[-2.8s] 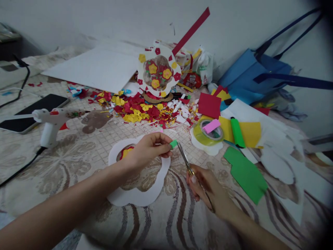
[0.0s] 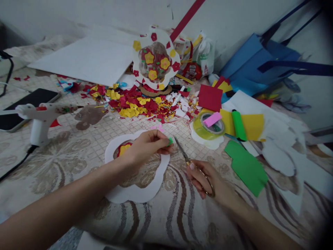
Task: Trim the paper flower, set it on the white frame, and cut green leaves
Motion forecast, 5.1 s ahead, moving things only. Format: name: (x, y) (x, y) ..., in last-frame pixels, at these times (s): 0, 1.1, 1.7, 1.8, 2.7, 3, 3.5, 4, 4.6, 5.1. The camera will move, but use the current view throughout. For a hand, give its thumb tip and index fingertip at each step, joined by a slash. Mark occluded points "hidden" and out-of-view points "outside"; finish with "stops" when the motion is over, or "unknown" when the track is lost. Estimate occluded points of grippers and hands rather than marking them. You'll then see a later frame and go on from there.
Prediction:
gold-handled scissors: (188, 162) (193, 161) (193, 163) (191, 166) (187, 165) (187, 165) (189, 164) (196, 165) (198, 168) (200, 160)
left hand: (173, 140)/(167, 142) (170, 137)/(165, 139) (171, 138)/(165, 140) (172, 138)/(166, 141) (172, 141)/(167, 143) (172, 141)/(167, 143) (171, 142)/(167, 144) (171, 135)/(169, 136) (172, 129)/(174, 131) (165, 140)/(168, 143)
right hand: (186, 163)/(192, 179) (195, 152)/(196, 181) (193, 166)/(194, 180) (189, 169)/(193, 181) (184, 169)/(192, 180) (184, 169)/(193, 180) (182, 168)/(195, 179) (191, 171)/(205, 180) (193, 174)/(206, 180) (195, 163)/(202, 174)

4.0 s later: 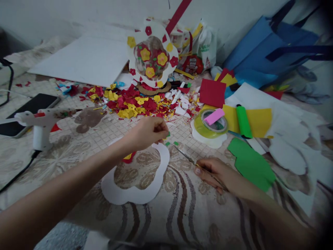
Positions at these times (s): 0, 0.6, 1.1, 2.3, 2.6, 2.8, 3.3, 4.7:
gold-handled scissors: (197, 165) (199, 169) (200, 161) (203, 158) (203, 156) (205, 155) (201, 163) (195, 167)
small green paper piece: (168, 144) (168, 144) (168, 142) (191, 164) (191, 162) (192, 160) (186, 151) (181, 145)
left hand: (169, 136)/(167, 137) (171, 129)/(173, 130) (164, 141)/(168, 143) (190, 165)/(187, 162) (191, 162)/(189, 157) (193, 164)/(190, 163) (189, 152)/(183, 153) (184, 146)/(179, 148)
right hand: (191, 172)/(206, 181) (194, 175)/(207, 181) (195, 164)/(203, 175) (193, 168)/(194, 167) (193, 165)/(193, 167) (193, 163)/(194, 166) (201, 168)/(195, 175) (192, 174)/(200, 182)

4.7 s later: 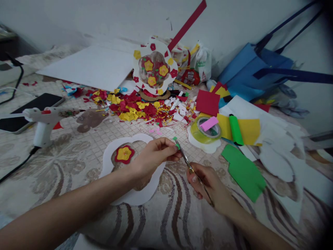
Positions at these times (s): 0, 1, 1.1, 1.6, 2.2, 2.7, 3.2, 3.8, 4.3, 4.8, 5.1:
gold-handled scissors: (190, 169) (194, 171) (195, 172) (196, 174) (196, 176) (197, 177) (195, 173) (194, 174) (197, 170) (197, 166) (199, 159)
small green paper piece: (178, 147) (178, 149) (178, 150) (178, 153) (177, 154) (176, 155) (176, 152) (176, 153) (176, 155) (177, 155) (181, 163)
left hand: (180, 148)/(176, 150) (182, 150)/(175, 150) (182, 151)/(176, 151) (182, 155)/(175, 153) (181, 157)/(174, 155) (182, 159)/(173, 155) (181, 155)/(173, 153) (182, 156)/(173, 154) (180, 158)/(174, 157) (181, 157)/(174, 156) (185, 166)/(179, 165)
right hand: (188, 175)/(195, 184) (190, 175)/(198, 186) (189, 176)/(200, 187) (196, 179)/(199, 190) (197, 180)/(202, 191) (198, 181)/(204, 191) (194, 174)/(200, 188) (189, 178)/(198, 186) (187, 175)/(200, 180) (189, 171)/(200, 176) (187, 170)/(185, 168)

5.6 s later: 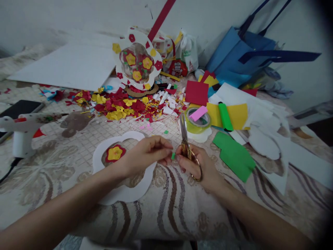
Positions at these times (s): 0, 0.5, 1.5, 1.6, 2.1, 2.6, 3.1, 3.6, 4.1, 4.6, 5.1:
gold-handled scissors: (186, 148) (189, 145) (188, 147) (188, 146) (184, 162) (185, 163) (184, 162) (184, 163) (185, 162) (187, 165) (188, 165)
small green paper piece: (173, 156) (176, 153) (174, 153) (172, 151) (166, 142) (167, 142) (166, 142) (166, 142) (166, 142) (166, 145) (166, 146)
left hand: (171, 151)/(170, 149) (150, 140)/(160, 138) (176, 155)/(172, 157) (176, 152)/(170, 155) (169, 142)/(162, 145) (169, 144)/(163, 145) (169, 143)/(163, 145) (169, 142)/(163, 145) (169, 143)/(163, 145) (170, 146)/(164, 148) (170, 146)/(164, 148)
right hand: (176, 157)/(177, 158) (178, 154)/(179, 156) (176, 153)/(177, 158) (179, 151)/(179, 161) (185, 166)/(188, 177) (183, 168)/(190, 177) (182, 168)/(190, 177) (180, 167)/(190, 176) (181, 168)/(191, 177) (188, 171)/(193, 180) (184, 171)/(197, 179)

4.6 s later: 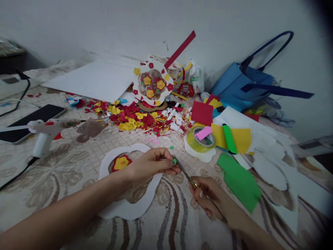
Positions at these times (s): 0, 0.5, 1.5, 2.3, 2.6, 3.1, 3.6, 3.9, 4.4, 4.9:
gold-handled scissors: (193, 184) (194, 184) (196, 179) (186, 179) (185, 179) (184, 178) (184, 178) (185, 180) (184, 178) (183, 178)
small green paper piece: (175, 161) (174, 162) (174, 159) (174, 155) (173, 154) stops
left hand: (179, 163)/(172, 164) (178, 163)/(172, 164) (178, 160)/(171, 161) (176, 157)/(171, 160) stops
right hand: (194, 191)/(198, 202) (190, 190)/(202, 201) (192, 187)/(198, 197) (185, 183)/(187, 196) (183, 184)/(186, 195) (183, 184)/(184, 194) (181, 183)/(185, 194) (184, 182)/(184, 194) (181, 183)/(185, 194) (179, 183)/(183, 193)

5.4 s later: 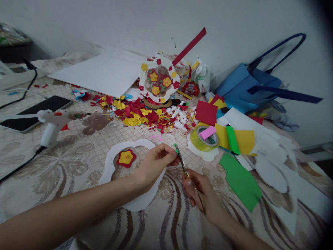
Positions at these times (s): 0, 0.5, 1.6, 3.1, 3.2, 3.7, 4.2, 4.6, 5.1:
gold-handled scissors: (186, 174) (187, 174) (187, 174) (195, 178) (195, 179) (195, 178) (195, 177) (198, 180) (199, 182)
small green paper piece: (176, 151) (177, 151) (176, 151) (180, 156) (180, 156) (180, 156) (180, 155) (181, 159) (181, 160)
left hand: (180, 152)/(175, 156) (180, 153)/(175, 156) (178, 153)/(175, 155) (184, 157)/(177, 157) (184, 156)/(177, 157) (184, 157)/(177, 158) (183, 156)/(177, 157) (186, 160)/(178, 160) (185, 161)/(177, 160)
right hand: (183, 179)/(187, 190) (184, 179)/(187, 190) (183, 180)/(187, 191) (192, 183)/(199, 195) (191, 184)/(200, 196) (192, 183)/(199, 196) (192, 181)/(199, 195) (196, 184)/(204, 196) (196, 184)/(205, 197)

